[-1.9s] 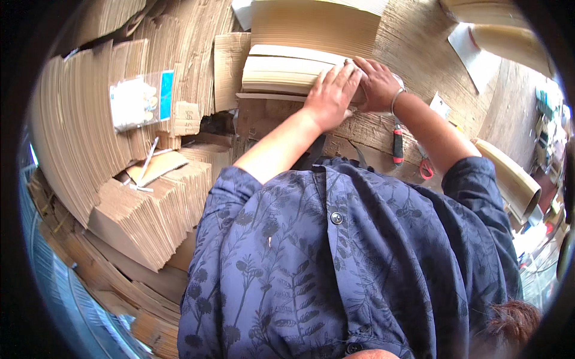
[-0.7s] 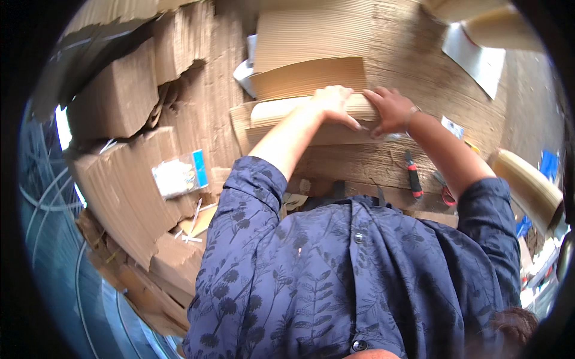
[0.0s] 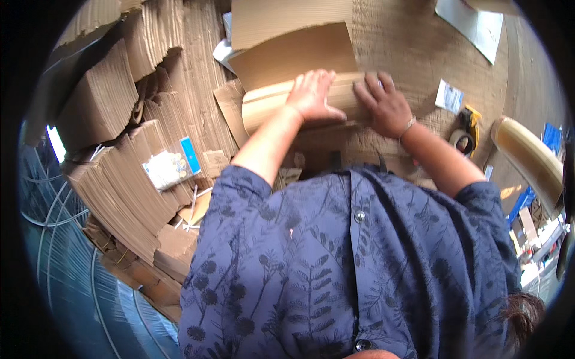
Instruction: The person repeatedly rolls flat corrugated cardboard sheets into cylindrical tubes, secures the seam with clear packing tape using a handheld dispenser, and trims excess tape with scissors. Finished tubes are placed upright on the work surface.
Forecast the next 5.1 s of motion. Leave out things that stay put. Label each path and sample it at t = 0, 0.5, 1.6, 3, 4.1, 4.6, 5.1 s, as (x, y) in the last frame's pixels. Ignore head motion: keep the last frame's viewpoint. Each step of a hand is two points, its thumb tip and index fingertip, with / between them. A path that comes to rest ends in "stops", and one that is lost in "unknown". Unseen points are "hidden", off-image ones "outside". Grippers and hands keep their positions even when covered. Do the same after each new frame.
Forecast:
cardboard-wrapped plant tube: (307, 101) (300, 86) (307, 82) (297, 95) (306, 101) (315, 104) (309, 104)
cut corrugated cardboard sheet: (295, 58) (290, 57) (282, 51) (289, 94) (293, 104) stops
yellow tape dispenser: (466, 131) (466, 131) (466, 131) (466, 131) (466, 131) (467, 135) (461, 144)
left hand: (341, 116)/(331, 71) (292, 111)/(275, 91) (330, 62)/(328, 43) (348, 94)/(337, 65) (354, 94)/(348, 71) (349, 97)/(342, 76) (355, 98)/(350, 78)
right hand: (374, 113)/(356, 84) (371, 101)/(349, 56) (366, 104)/(352, 63) (363, 101)/(349, 59) (416, 111)/(420, 96) (458, 135)/(477, 133) (460, 142)/(465, 130)

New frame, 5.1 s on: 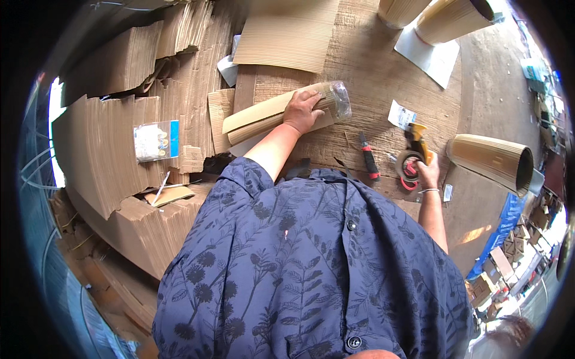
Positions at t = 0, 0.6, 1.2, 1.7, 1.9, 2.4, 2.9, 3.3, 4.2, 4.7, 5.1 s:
cardboard-wrapped plant tube: (283, 113) (284, 113) (283, 116) (281, 117) (274, 121) (298, 85) (325, 64) (330, 66) (337, 64) (294, 90) (296, 93)
cut corrugated cardboard sheet: (270, 113) (278, 109) (274, 113) (275, 94) (272, 97) (276, 118) (106, 95) (88, 125) (79, 167) (79, 167) hidden
corrugated cardboard supply roll: (287, 32) (287, 32) (287, 32) (287, 32) (287, 32) (287, 32) (287, 32) (287, 32) (280, 18) (288, 29) (317, 44)
yellow tape dispenser: (414, 153) (355, 102) (400, 167) hidden hidden hidden hidden hidden hidden (401, 164) (401, 164)
left hand: (321, 113)/(319, 96) (332, 111)/(332, 96) (327, 119)/(326, 100) (255, 149)/(244, 144) (256, 154)/(247, 157) (253, 144)/(246, 142) (106, 195)/(101, 196) (94, 195)/(93, 197) (292, 66)/(292, 68) (296, 120)/(292, 119) (322, 120)/(322, 118)
right hand: (416, 159)/(421, 149) (369, 112)/(381, 98) (407, 158)/(418, 153) (317, 111)/(320, 81) (321, 122)/(306, 83) (342, 118)/(350, 81) (349, 114)/(370, 81) (350, 116)/(372, 85) (354, 123)/(377, 89) (347, 116)/(342, 79) (349, 107)/(337, 71)

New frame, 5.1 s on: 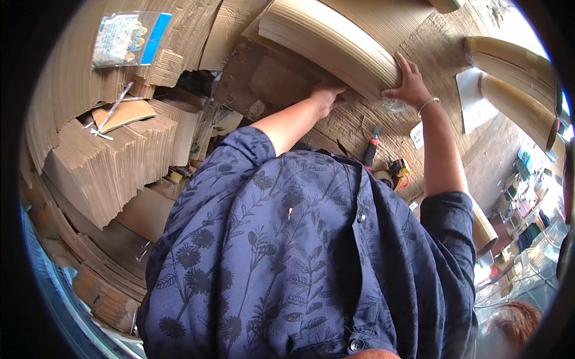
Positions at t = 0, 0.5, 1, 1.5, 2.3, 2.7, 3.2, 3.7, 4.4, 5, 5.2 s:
cardboard-wrapped plant tube: (334, 45) (324, 59) (314, 61) (324, 65) (324, 65) (321, 65) (325, 65) (314, 58) (294, 86) (298, 82) (293, 76)
corrugated cardboard supply roll: (395, 16) (385, 21) outside outside outside outside outside (389, 1) (319, 29) (339, 15) outside
left hand: (341, 84)/(341, 81) (346, 95)/(346, 88) (353, 113)/(349, 103) (355, 110)/(354, 102) (358, 108)/(360, 102) (355, 104)/(357, 100) (354, 107)/(354, 110) (356, 112)/(357, 109) (326, 125)/(330, 119) (334, 128)/(335, 119) (318, 116)/(344, 79)
right hand: (383, 95)/(394, 53) (370, 103)/(386, 62) (362, 113)/(380, 72) (369, 115)/(384, 72) (367, 116)/(384, 73) (364, 116)/(382, 74) (367, 114)/(384, 74) (363, 106)/(379, 66) (344, 124)/(351, 88) (341, 115)/(345, 91) (344, 117)/(349, 84)

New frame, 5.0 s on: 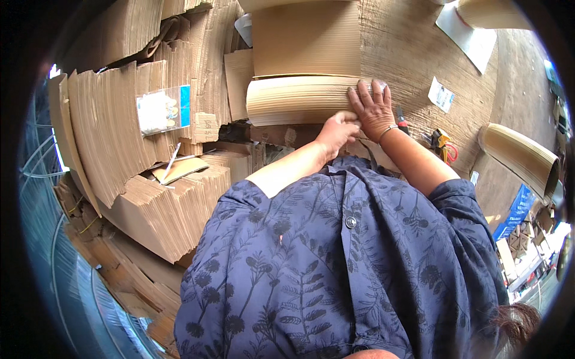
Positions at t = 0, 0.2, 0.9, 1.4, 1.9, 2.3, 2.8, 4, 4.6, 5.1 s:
cardboard-wrapped plant tube: (310, 100) (303, 96) (306, 68) (300, 56) (308, 41) (319, 69) (315, 90) (320, 69) (326, 94) (323, 88)
corrugated cardboard supply roll: (305, 31) (301, 11) outside outside outside (296, 8) (304, 40) (300, 25) (306, 44) (298, 41)
left hand: (358, 125)/(357, 118) (341, 121)/(344, 79) (355, 76)/(341, 55) (351, 51)/(346, 36) (343, 49)/(345, 26) (355, 80)/(354, 55) (366, 96)/(361, 79) (355, 74)/(350, 53) (355, 102)/(359, 83) (351, 81)/(350, 62)
right hand: (360, 112)/(350, 89) (363, 112)/(351, 82) (367, 88)/(359, 55) (360, 71)/(351, 34) (352, 39)/(362, 17) (378, 64)/(379, 62) (380, 108)/(365, 63) (365, 66)/(363, 39) (373, 109)/(378, 73) (375, 99)/(357, 60)

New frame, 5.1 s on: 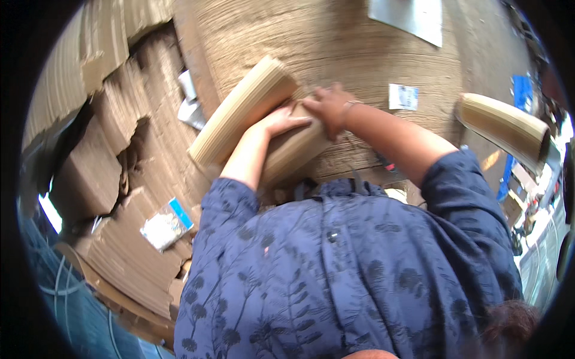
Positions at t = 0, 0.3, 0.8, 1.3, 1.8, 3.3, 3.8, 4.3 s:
corrugated cardboard supply roll: (243, 112) (245, 111) (247, 111) (247, 111) (247, 111) (247, 111) (247, 111) (215, 105)
red and black utility knife: (386, 162) (386, 162) (386, 162) (386, 162) (381, 122) (315, 117) (364, 96) (364, 96)
left hand: (310, 128)/(301, 102) (311, 148)/(298, 106) (309, 154)/(295, 111) (306, 153)/(294, 108) (322, 155)/(307, 117) (326, 152)/(323, 134) stops
right hand: (338, 140)/(307, 104) (327, 141)/(306, 108) (337, 139)/(334, 106) (401, 152)/(410, 141) (378, 133)/(372, 112) (329, 111)/(318, 109) (335, 86)/(326, 78) (268, 74)/(270, 66)

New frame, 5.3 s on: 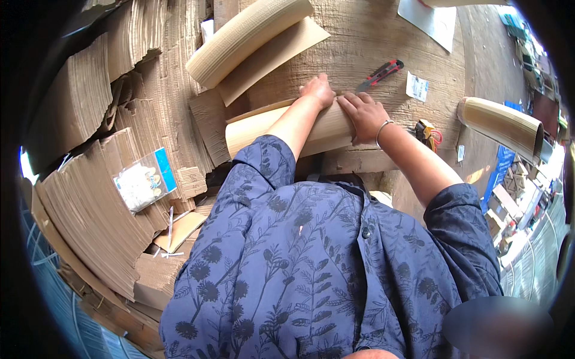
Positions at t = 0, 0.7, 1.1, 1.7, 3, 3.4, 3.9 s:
cardboard-wrapped plant tube: (296, 130) (303, 145) (312, 157) (307, 159) (305, 152) (308, 147) (307, 140)
yellow tape dispenser: (425, 135) (425, 135) (425, 135) (412, 137) (365, 137) (368, 178) (367, 203)
left hand: (333, 90)/(325, 85) (337, 135)/(338, 122) (338, 166)/(343, 140) (339, 160)/(343, 136) (347, 161)/(355, 136) (347, 158)/(351, 124) (345, 146)/(340, 106)
right hand: (357, 140)/(341, 98) (350, 149)/(342, 134) (396, 151)/(411, 136) (413, 145)/(413, 122) (371, 143)/(377, 112) (370, 185)/(379, 158) (363, 211)/(377, 188)

